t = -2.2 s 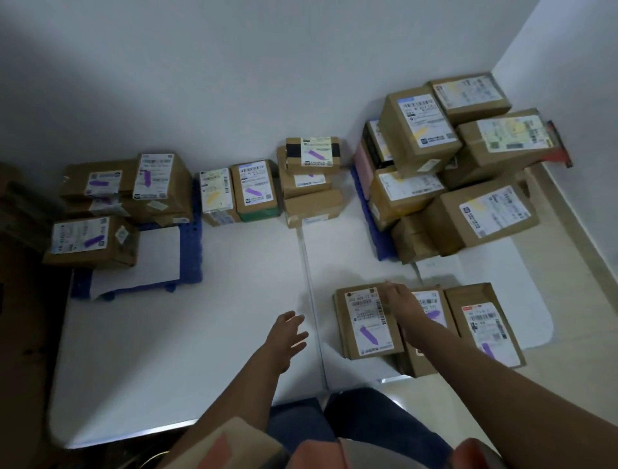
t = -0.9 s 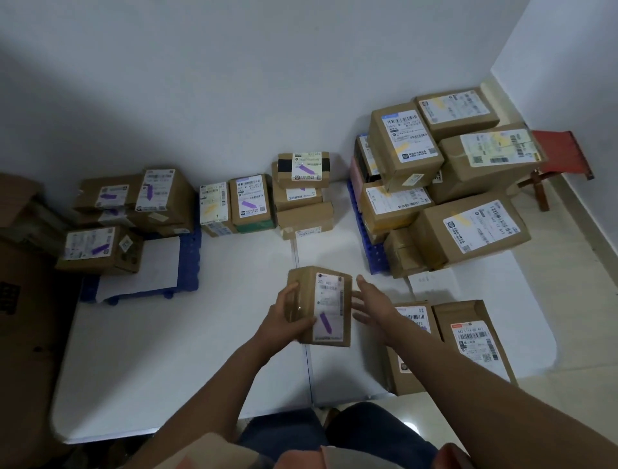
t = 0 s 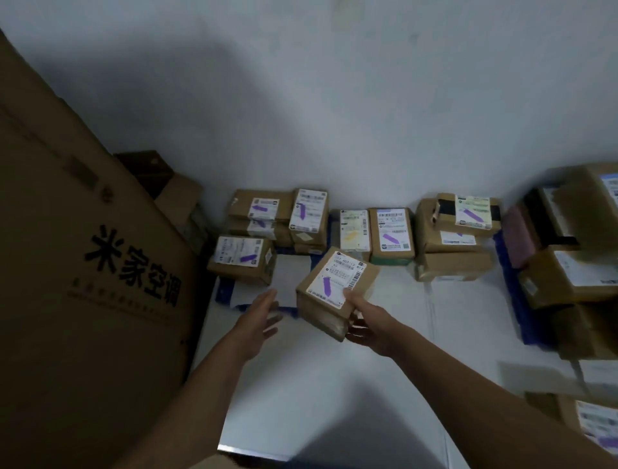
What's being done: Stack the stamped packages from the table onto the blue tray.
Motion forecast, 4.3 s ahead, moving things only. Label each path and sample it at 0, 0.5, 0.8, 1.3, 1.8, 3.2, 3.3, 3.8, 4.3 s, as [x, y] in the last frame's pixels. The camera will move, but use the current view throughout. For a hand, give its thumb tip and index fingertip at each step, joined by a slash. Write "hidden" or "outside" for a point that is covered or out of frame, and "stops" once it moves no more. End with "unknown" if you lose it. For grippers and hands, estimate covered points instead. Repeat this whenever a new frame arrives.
brown box with purple-marked label: [336, 290] [300, 265] [293, 262] stops
box with green tape: [392, 235] [392, 235] [392, 235] [392, 235] [391, 231] [400, 291] [407, 295] [406, 307] [313, 248]
left hand: [277, 290]/[278, 293] [251, 282]/[253, 283] [255, 281]/[258, 284] [314, 246]/[318, 251] [352, 249]/[354, 250] [384, 291]/[380, 292] [390, 295]/[386, 296] [404, 324]/[396, 326] [309, 274]/[318, 274]
right hand: [342, 293]/[340, 306] [293, 273]/[297, 279] [296, 278]/[300, 287] [378, 267]/[376, 269] [387, 253]/[397, 241] [409, 299]/[405, 314] [410, 301]/[406, 319] [440, 297]/[419, 320] [404, 240]/[384, 261]

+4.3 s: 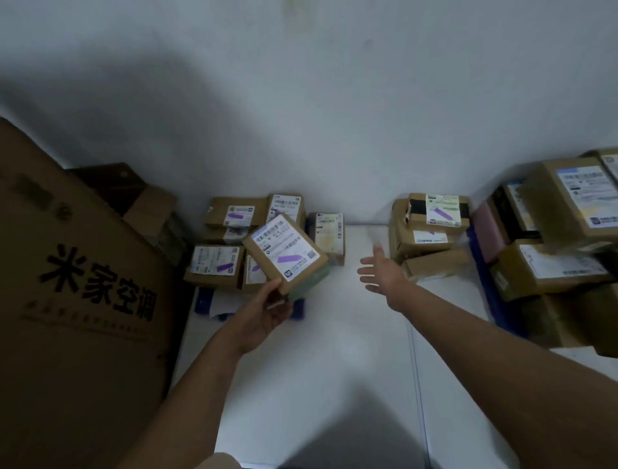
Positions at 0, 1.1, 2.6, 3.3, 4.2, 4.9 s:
box with green tape: [286, 254] [224, 205] stops
small box with yellow-marked label: [329, 237] [329, 237] [333, 231] [334, 226] [537, 158] outside
left hand: [281, 282]/[291, 281] [234, 247]/[239, 249] [315, 232]/[302, 224] [322, 241]/[313, 222] [402, 201]/[401, 209] [437, 202]/[429, 208]
right hand: [375, 243]/[358, 264] [333, 241]/[347, 242] [325, 255]/[349, 238] [357, 212]/[345, 226] [560, 159]/[542, 183] outside

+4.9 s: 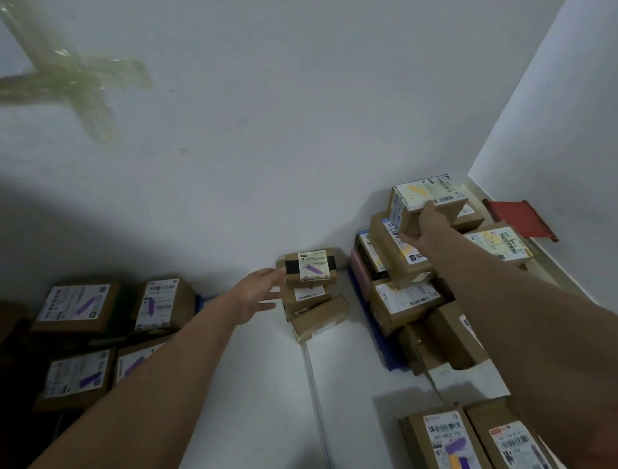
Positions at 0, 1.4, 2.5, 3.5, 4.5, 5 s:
small box with black tape: [310, 266] [311, 268] [207, 322] [144, 298] stops
flat brown mailer box: [320, 319] [320, 319] [320, 319] [320, 319] [316, 319] [318, 349]
left hand: [287, 269]/[287, 273] [243, 322]/[245, 325] [165, 342]/[178, 347] [132, 328]/[142, 329] [236, 334]/[241, 336] [253, 352]/[257, 354]
right hand: [424, 201]/[424, 218] [329, 271]/[326, 276] [230, 299]/[234, 306] [178, 268]/[188, 274] [344, 318]/[338, 293] [331, 347]/[340, 342]

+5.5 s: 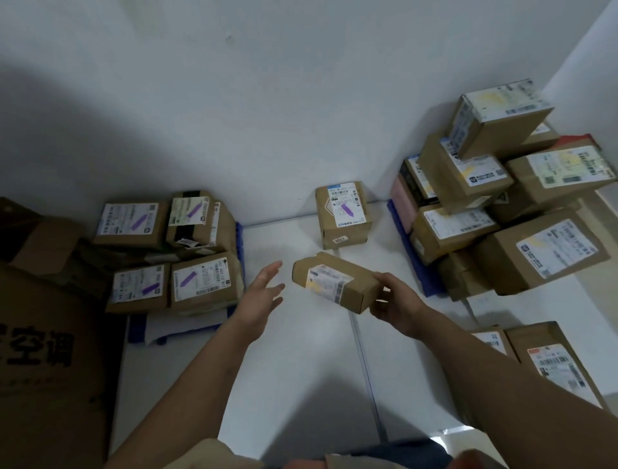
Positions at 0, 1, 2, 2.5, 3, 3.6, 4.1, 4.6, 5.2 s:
flat brown mailer box: [336, 281] [326, 269] [550, 228] stops
box with blue-cornered label and diamond print: [343, 212] [343, 212] [343, 212] [343, 212] [343, 212] [341, 211] [306, 237] [311, 256] [306, 263]
left hand: [279, 291]/[284, 263] [309, 277]/[307, 269] [429, 234]/[424, 235] [427, 238]/[422, 237] [317, 261]/[317, 261] [270, 255]/[270, 256] [299, 246]/[287, 243] [312, 256]/[294, 248] [287, 264]/[273, 259]
right hand: [373, 276]/[362, 280] [375, 272]/[362, 278] [617, 229]/[607, 242] [605, 246]/[608, 241] [408, 230]/[411, 219] [344, 221]/[356, 205] [318, 245]/[323, 232] [344, 248]/[329, 261] [358, 247]/[342, 261]

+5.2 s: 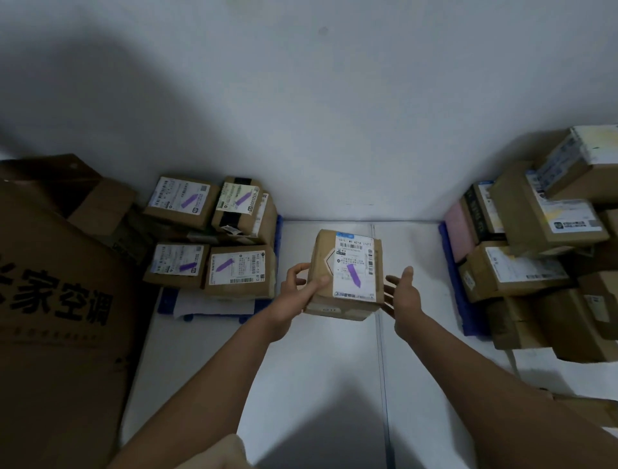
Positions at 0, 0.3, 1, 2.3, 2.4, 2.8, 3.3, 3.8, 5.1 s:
box with blue-cornered label and diamond print: [345, 274] [262, 252] [173, 250] [166, 243] stops
brown box with orange-logo label: [495, 424] [495, 424] [495, 424] [495, 424] [495, 424] [496, 420] [450, 407] stops
purple and orange strips: outside outside outside outside outside outside outside [515, 464] [372, 402]
left hand: [331, 275]/[313, 264] [233, 277]/[234, 265] [149, 265]/[141, 280] [416, 389]/[408, 384] [429, 399]/[419, 394] [486, 439]/[466, 421] [484, 432]/[435, 379] [441, 402]/[424, 396] [358, 402]/[361, 398]
right hand: [406, 269]/[383, 280] [363, 259]/[342, 272] [302, 264]/[291, 276] [572, 417]/[549, 425] [595, 429]/[571, 434] [585, 438]/[565, 448] [542, 425]/[514, 418] [524, 422]/[502, 416] [508, 415]/[495, 408]

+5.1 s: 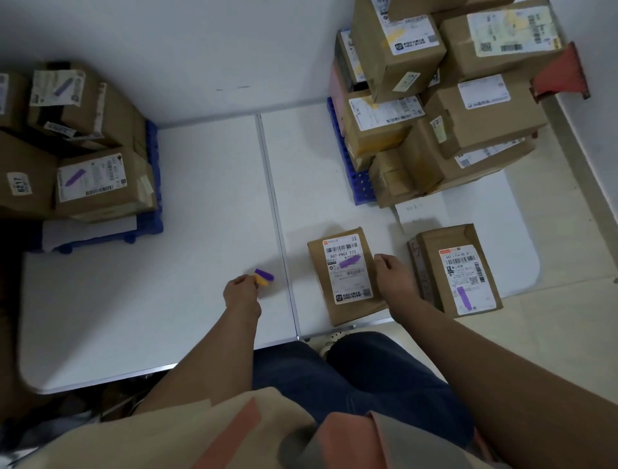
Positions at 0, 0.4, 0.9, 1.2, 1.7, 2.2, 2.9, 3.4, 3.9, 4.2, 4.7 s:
brown box with orange-logo label: [347, 275] [344, 276] [348, 255] [303, 232] [213, 219] [103, 182] [103, 170] [95, 169] [83, 170] stops
brown box with red-logo label: [457, 272] [457, 272] [457, 272] [457, 272] [457, 272] [457, 272] [457, 272] [457, 272] [457, 272] [456, 269] [438, 270]
left hand: [259, 285]/[260, 280] [271, 266]/[261, 265] [352, 262]/[326, 219] [298, 244]/[265, 202] [191, 233]/[145, 194] [34, 177]/[83, 186] [58, 172]/[65, 180] [66, 170]/[74, 184] [280, 230]/[272, 231] [347, 250]/[340, 248] [355, 267]/[346, 263]
right hand: [380, 255]/[374, 255] [378, 249]/[368, 258] [387, 233]/[366, 243] [362, 199]/[342, 213] [265, 170]/[256, 187] [178, 135]/[177, 158] [170, 128]/[173, 151] [191, 130]/[190, 153] [369, 229]/[376, 227] [434, 272]/[472, 254] [417, 290]/[457, 266]

